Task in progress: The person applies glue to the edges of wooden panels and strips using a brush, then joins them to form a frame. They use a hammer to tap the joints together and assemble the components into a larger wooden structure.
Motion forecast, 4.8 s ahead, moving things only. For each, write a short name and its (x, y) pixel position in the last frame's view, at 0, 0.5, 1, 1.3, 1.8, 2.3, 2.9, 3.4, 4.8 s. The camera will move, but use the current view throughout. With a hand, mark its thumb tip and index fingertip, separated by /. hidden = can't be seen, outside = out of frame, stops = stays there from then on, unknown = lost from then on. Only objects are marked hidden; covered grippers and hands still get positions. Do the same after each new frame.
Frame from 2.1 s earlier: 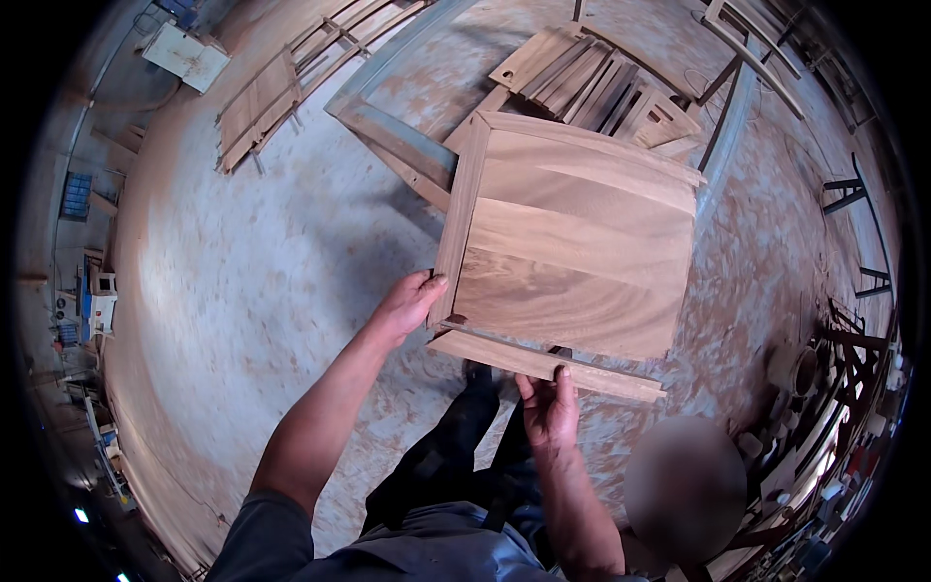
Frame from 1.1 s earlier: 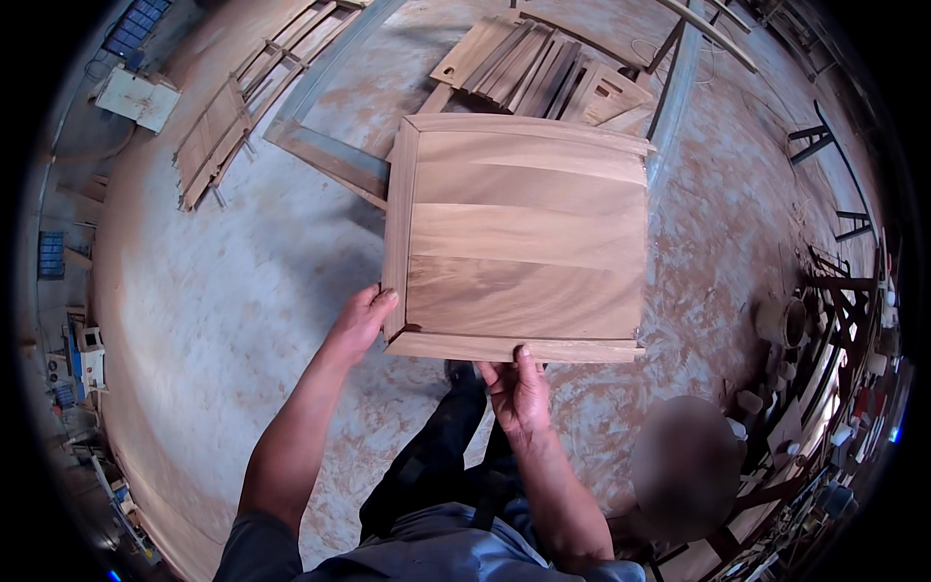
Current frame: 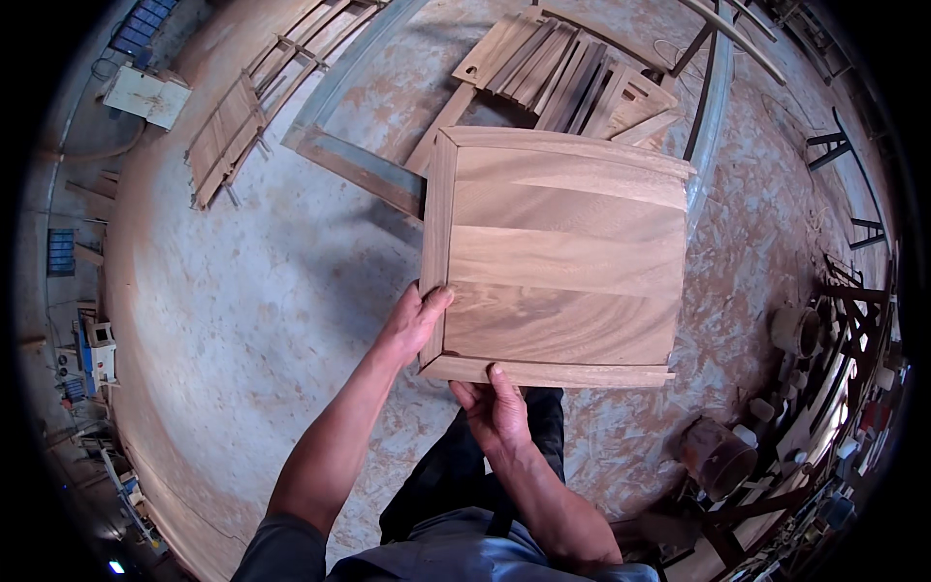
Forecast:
wooden panel with mitred frame edges: (560, 247) (567, 257) (559, 252) (558, 250) (558, 244) (571, 255) (588, 263) stops
mitred wooden frame strip: (547, 375) (563, 373) (552, 369) (556, 369) (555, 367) (578, 374) (632, 398) stops
left hand: (447, 290)/(447, 284) (435, 281)/(436, 280) (457, 375)/(402, 295) (465, 378)/(408, 299) (461, 375)/(407, 298) (448, 372)/(402, 297) (428, 325)/(400, 286) (712, 349)/(734, 301) (671, 452)/(656, 426)
right hand: (496, 366)/(484, 356) (513, 363)/(495, 357) (673, 324)/(681, 316) (658, 305)/(665, 323) (656, 302)/(662, 311) (696, 398)/(703, 385) (670, 482)/(665, 478) (775, 495)/(770, 495) (804, 513)/(798, 514)

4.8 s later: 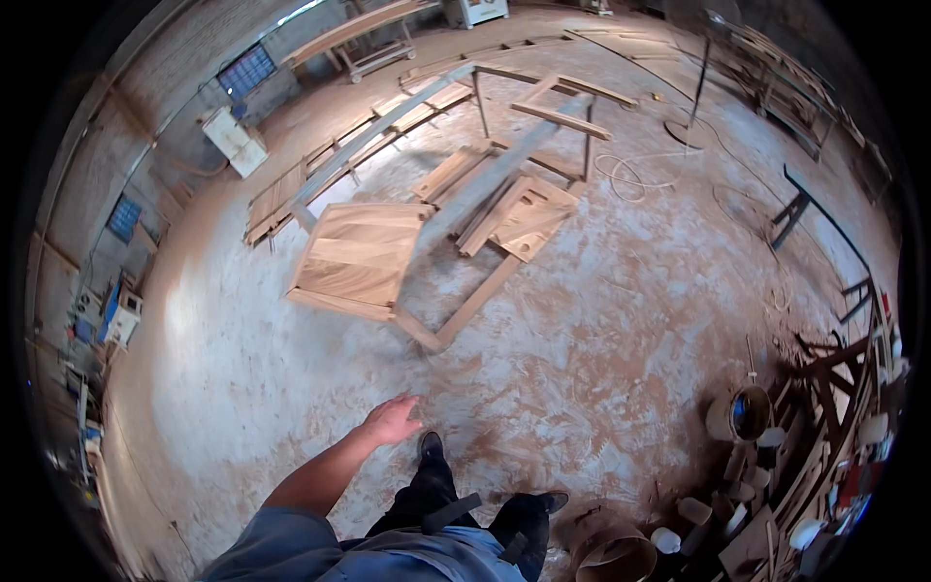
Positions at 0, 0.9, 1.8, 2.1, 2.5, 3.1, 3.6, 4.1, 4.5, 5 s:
mitred wooden frame strip: (339, 306) (327, 296) (316, 292) (321, 294) (322, 294) (322, 289) (324, 294) (327, 298) (326, 298) (338, 307)
claw hammer with long dark handle: hidden (401, 393) (310, 328) (309, 325) (315, 320) (342, 322) (350, 344) (394, 331) (397, 330) (432, 445)
left hand: (421, 423)/(415, 397) (305, 290)/(291, 279) (321, 276)/(329, 278) (323, 278)/(331, 280) (322, 280)/(329, 281) stops
right hand: outside (406, 417)/(429, 415) (317, 349)/(328, 341) (315, 349)/(326, 339) (319, 346)/(330, 337) (340, 352)/(351, 341) (354, 372)/(367, 364) (400, 337)/(409, 348) (408, 325)/(414, 337) (449, 445)/(450, 456)

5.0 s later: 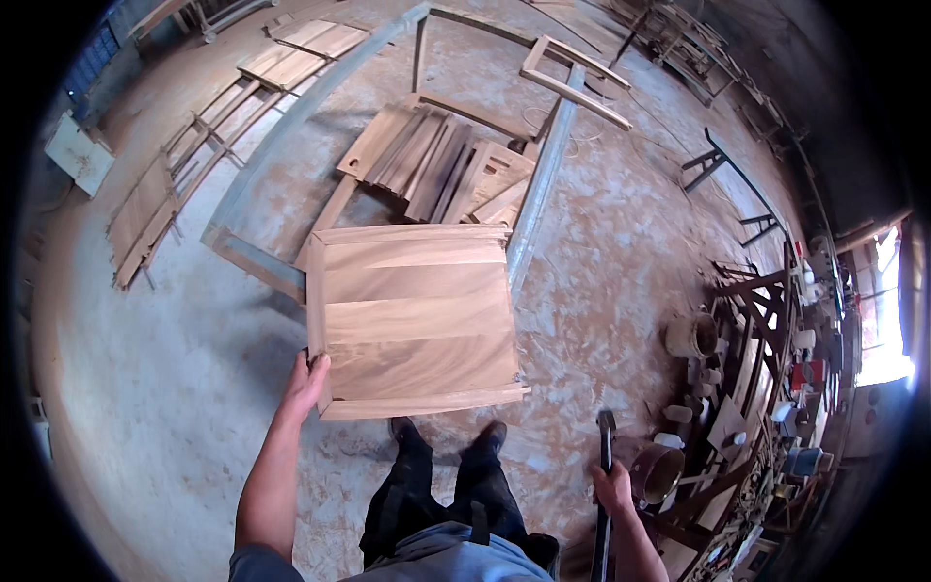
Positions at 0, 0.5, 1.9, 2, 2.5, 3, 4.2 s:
claw hammer with long dark handle: (605, 480) (570, 557) hidden hidden hidden hidden hidden
left hand: (326, 357)/(319, 349) (315, 462)/(315, 476) (573, 501)/(555, 493) (565, 518)/(547, 510) (499, 560)/(489, 559) outside outside
right hand: (597, 470)/(601, 477) (563, 550)/(561, 560) (721, 502)/(719, 498) (717, 492)/(715, 489) (632, 486)/(626, 488) (487, 458)/(492, 456) (278, 539)/(278, 532)

